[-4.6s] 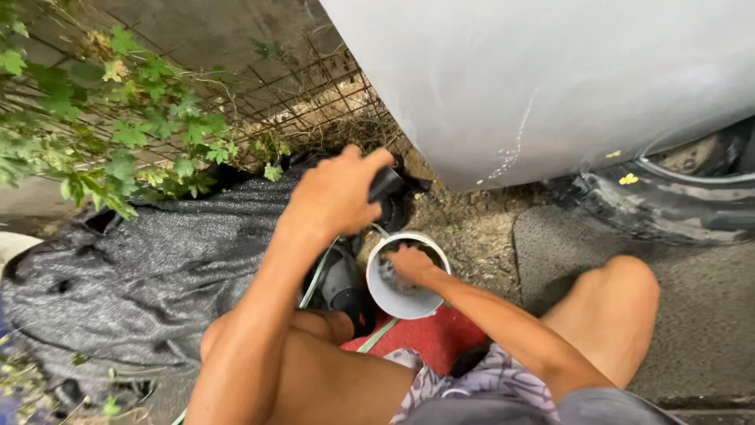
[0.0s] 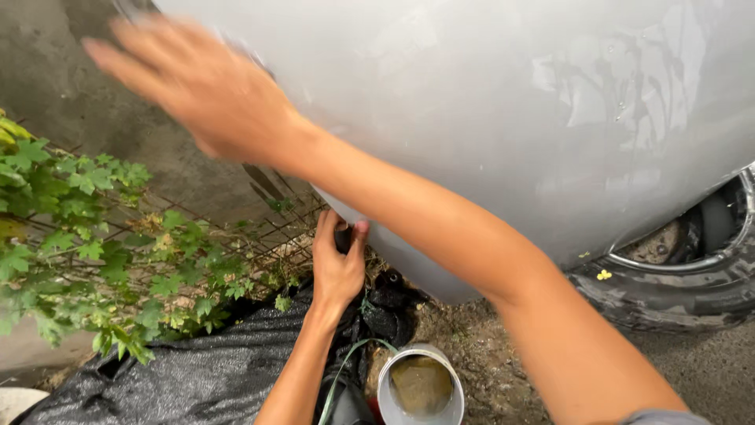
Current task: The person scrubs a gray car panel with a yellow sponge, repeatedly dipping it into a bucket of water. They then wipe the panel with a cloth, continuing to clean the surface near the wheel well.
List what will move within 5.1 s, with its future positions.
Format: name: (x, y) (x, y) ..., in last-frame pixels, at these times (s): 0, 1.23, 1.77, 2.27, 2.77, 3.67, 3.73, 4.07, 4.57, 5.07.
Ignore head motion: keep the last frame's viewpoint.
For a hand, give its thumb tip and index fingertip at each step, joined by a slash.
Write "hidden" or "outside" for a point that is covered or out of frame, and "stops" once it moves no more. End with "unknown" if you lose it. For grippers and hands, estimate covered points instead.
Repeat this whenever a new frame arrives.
light gray cloth: hidden (262, 116) (650, 140) (360, 107) (572, 202) (410, 403) (411, 390) (407, 149) (525, 237) (449, 201)
black sanding block with yellow sandpaper: (343, 237) (344, 239) (335, 242) (319, 246) (323, 245) (330, 242) (332, 242) (326, 241) (320, 261) (322, 260)
left hand: (366, 219)/(357, 207) (365, 224)/(362, 214) (362, 226)/(356, 225) (345, 230)/(340, 229) (348, 228)/(339, 233) (357, 225)/(346, 234) (357, 226)/(347, 234) (354, 225)/(344, 226) (347, 232)/(332, 231) (346, 234)/(327, 230)

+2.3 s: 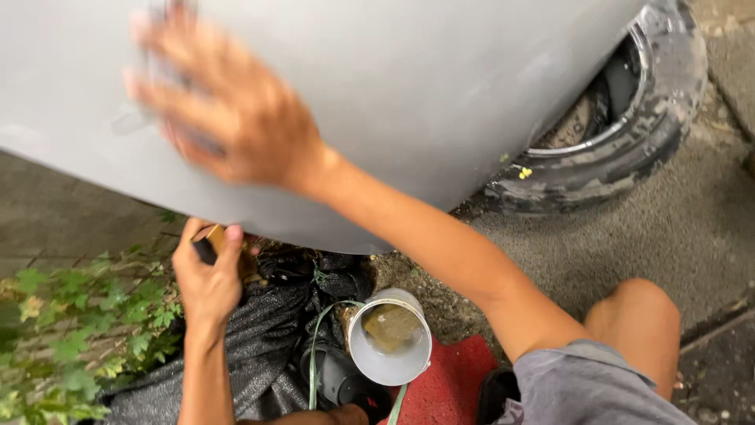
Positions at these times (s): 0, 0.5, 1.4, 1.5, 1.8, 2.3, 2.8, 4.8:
light gray cloth: (177, 77) (466, 113) (383, 350) (376, 341) (234, 117) (433, 164) (334, 154) hidden
black sanding block with yellow sandpaper: (215, 248) (216, 246) (221, 240) (224, 240) (217, 241) (215, 265) (214, 265) (245, 229)
left hand: (237, 221)/(235, 220) (237, 218)/(232, 226) (244, 213)/(239, 225) (245, 213)/(240, 225) (241, 214)/(235, 217) (233, 225)/(221, 228) (229, 229)/(212, 229) (264, 211)/(261, 201)
right hand: (200, 130)/(176, 96) (458, 94)/(468, 83) (362, 362)/(358, 345) (359, 353)/(355, 334) (183, 131)/(175, 95) (415, 176)/(412, 158) (322, 184)/(320, 153) unknown

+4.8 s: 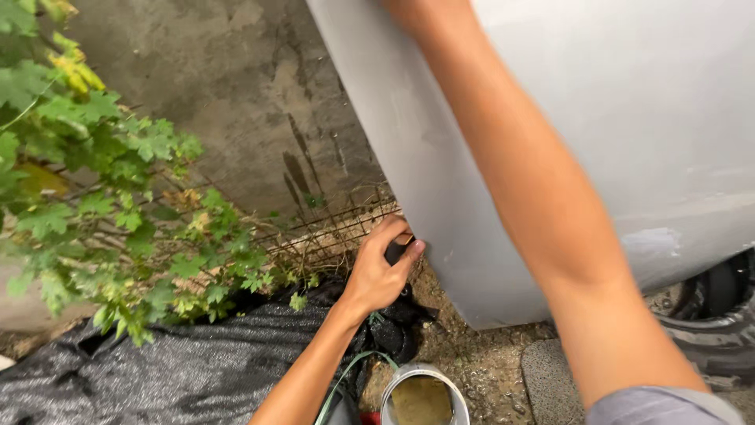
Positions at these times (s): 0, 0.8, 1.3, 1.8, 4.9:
white plastic bucket: (423, 398) (423, 398) (415, 409) (463, 408) outside
black sanding block with yellow sandpaper: (398, 249) (403, 314) (386, 371) (422, 381) outside
left hand: (424, 244)/(420, 234) (401, 325)/(406, 310) (395, 386)/(401, 363) (437, 400)/(435, 376) outside

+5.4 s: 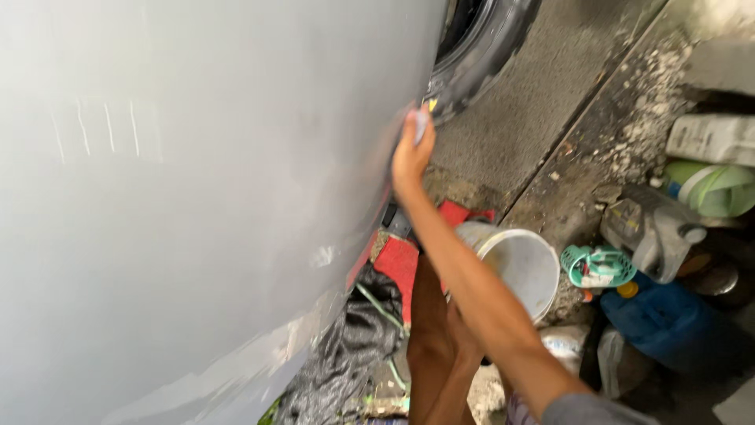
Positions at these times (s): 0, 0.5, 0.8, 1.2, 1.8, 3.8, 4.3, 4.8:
white plastic bucket: (510, 272) (486, 251) (473, 227) (478, 195) (497, 104) (518, 160) (494, 70) outside
light gray cloth: (419, 125) (431, 156) (439, 176) (464, 208) (508, 128) hidden outside outside
black sanding block with yellow sandpaper: (471, 319) (473, 314) (471, 285) (489, 264) (525, 178) (535, 232) (545, 138) outside
left hand: (491, 290)/(472, 276) (483, 285)/(465, 277) (470, 256)/(456, 253) (481, 238)/(465, 234) (507, 151)/(495, 161) (525, 204)/(510, 207) (515, 113)/(499, 123) outside

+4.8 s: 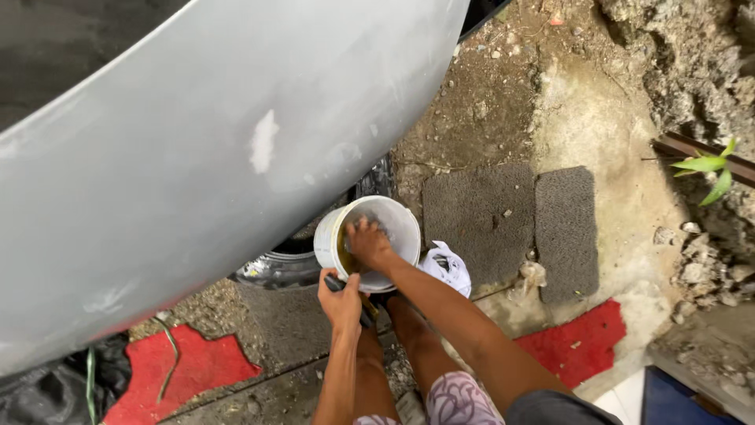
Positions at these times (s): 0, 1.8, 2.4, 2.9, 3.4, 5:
white plastic bucket: (368, 243) (421, 231) (411, 261) (406, 253) (366, 243) (337, 223)
light gray cloth: (366, 231) outside (368, 81) (429, 65) (352, 243) hidden
black sanding block with yellow sandpaper: (352, 299) (431, 285) (416, 313) (400, 301) (349, 289) (294, 253)
left hand: (354, 275)/(342, 276) (421, 264)/(415, 267) (408, 291)/(402, 295) (399, 281)/(393, 284) (351, 267)/(345, 267) (308, 242)/(304, 241)
right hand: (346, 242)/(346, 218) outside (388, 78)/(366, 77) (408, 81)/(442, 67) (366, 247)/(351, 232) unknown

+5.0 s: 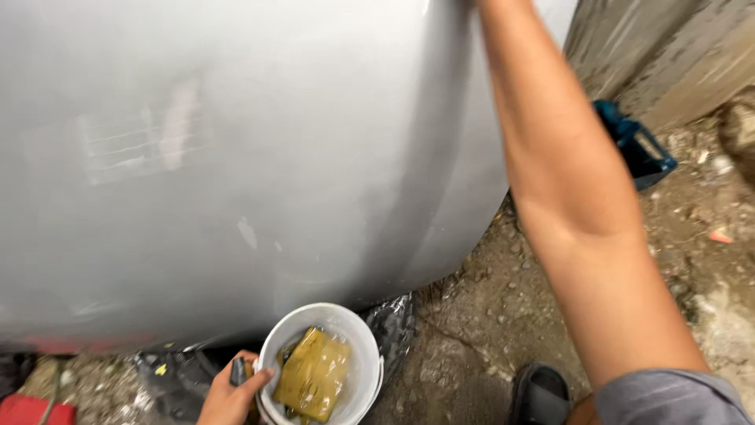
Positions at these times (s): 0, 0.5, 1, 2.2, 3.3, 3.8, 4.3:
white plastic bucket: (320, 366) (319, 364) (321, 363) (293, 366) (283, 355) (187, 400) outside
light gray cloth: hidden (358, 203) (455, 153) (290, 203) (308, 356) (270, 326) (237, 299)
black sanding block with yellow sandpaper: (239, 373) (243, 397) (244, 393) (213, 419) (234, 369) outside outside
left hand: (267, 369)/(264, 365) (269, 362)/(269, 361) (273, 360)/(271, 359) (243, 383)/(237, 380) (247, 356)/(240, 343) outside/(129, 411) outside

